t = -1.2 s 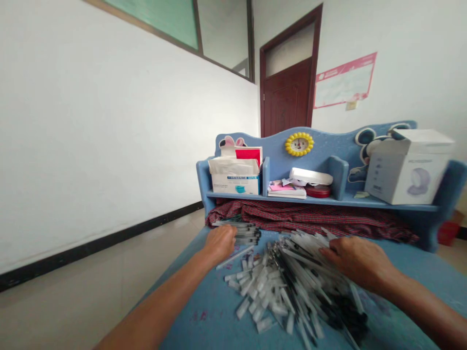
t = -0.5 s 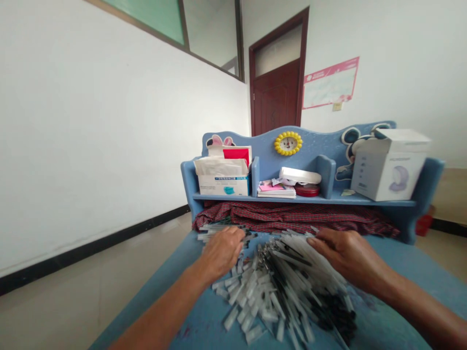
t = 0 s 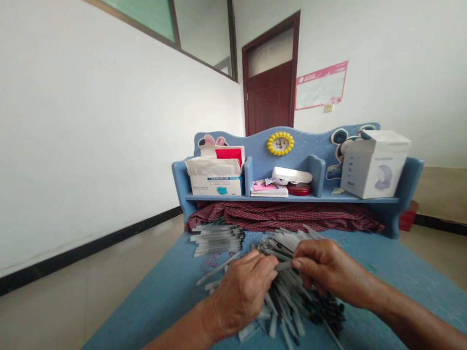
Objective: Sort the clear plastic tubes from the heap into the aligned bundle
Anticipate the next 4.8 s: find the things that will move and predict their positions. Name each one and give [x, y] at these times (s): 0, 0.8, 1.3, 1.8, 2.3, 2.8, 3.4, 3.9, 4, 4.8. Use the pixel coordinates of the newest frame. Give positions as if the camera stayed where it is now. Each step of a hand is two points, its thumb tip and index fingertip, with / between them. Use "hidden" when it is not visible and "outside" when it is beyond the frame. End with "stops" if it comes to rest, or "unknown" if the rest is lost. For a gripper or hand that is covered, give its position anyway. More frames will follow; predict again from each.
clear plastic pen tube: [282, 265] [280, 276] [278, 270] [279, 272] [275, 268] [276, 267] [251, 254] [239, 239] [243, 242] [261, 200]
left hand: [273, 272]/[277, 278] [273, 282]/[274, 293] [270, 278]/[271, 290] [271, 277]/[271, 291] [269, 275]/[271, 291] [268, 274]/[271, 288] [250, 255]/[253, 263] [245, 232]/[244, 231] [247, 230]/[247, 229] [244, 166]/[248, 168]
right hand: [291, 263]/[301, 278] [296, 274]/[305, 288] [289, 276]/[292, 270] [287, 271]/[297, 278] [295, 267]/[297, 262] [298, 246]/[295, 248] [313, 230]/[315, 237] [308, 254]/[314, 261] [301, 257]/[308, 267] [257, 220]/[267, 247]

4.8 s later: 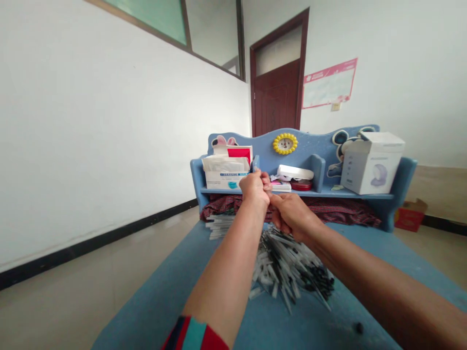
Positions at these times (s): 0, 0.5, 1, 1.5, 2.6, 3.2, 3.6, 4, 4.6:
clear plastic pen tube: [229, 243] [229, 243] [229, 243] hidden [267, 231] [269, 232] [269, 232] [271, 234] [267, 228]
left hand: [252, 163]/[255, 164] [250, 230]/[244, 239] [226, 237]/[229, 240] [226, 240]/[232, 240] [259, 239]/[263, 242] [260, 240]/[264, 245] [260, 239]/[264, 244] [261, 241]/[266, 246] [261, 236]/[264, 241]
right hand: [262, 205]/[269, 225] [283, 227]/[291, 235] [287, 224]/[295, 236] [289, 220]/[296, 232] [278, 224]/[287, 235] [279, 228]/[282, 230] [278, 225]/[284, 230] [278, 226]/[286, 233] [285, 228]/[286, 223]

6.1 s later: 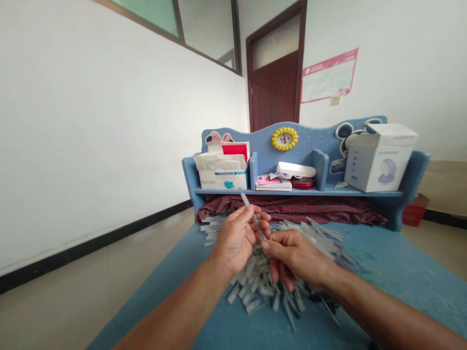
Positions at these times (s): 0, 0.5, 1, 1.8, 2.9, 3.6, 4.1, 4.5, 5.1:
clear plastic pen tube: [255, 220] [243, 202] [255, 225] [270, 234] hidden hidden hidden hidden hidden
clear plastic pen tube: hidden hidden hidden hidden hidden [270, 231] [275, 243] [276, 248] [274, 243]
left hand: [255, 208]/[259, 209] [251, 188]/[254, 188] [264, 226]/[263, 231] [267, 245]/[261, 254] [226, 246]/[225, 249] [254, 242]/[255, 246] [264, 251]/[270, 257] [264, 258]/[269, 266] [264, 252]/[268, 260]
right hand: [257, 243]/[269, 261] [262, 274]/[276, 296] [292, 233]/[301, 241] [273, 225]/[284, 239] [304, 239]/[316, 253] [287, 225]/[296, 241] [288, 236]/[299, 250] [287, 238]/[301, 248] [286, 233]/[292, 237]

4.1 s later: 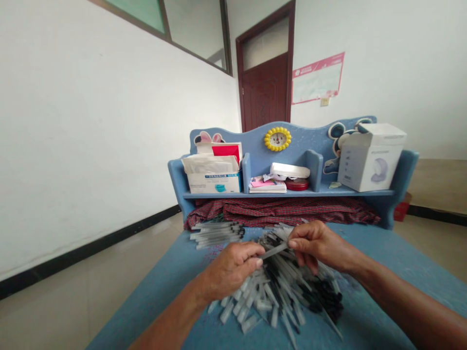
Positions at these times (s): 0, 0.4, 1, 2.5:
left hand: [261, 263]/[267, 268] [262, 270]/[266, 278] [261, 263]/[265, 271] [262, 263]/[265, 267]
right hand: [286, 244]/[298, 258] [285, 246]/[300, 255] [284, 241]/[290, 244] [291, 243]/[297, 244]

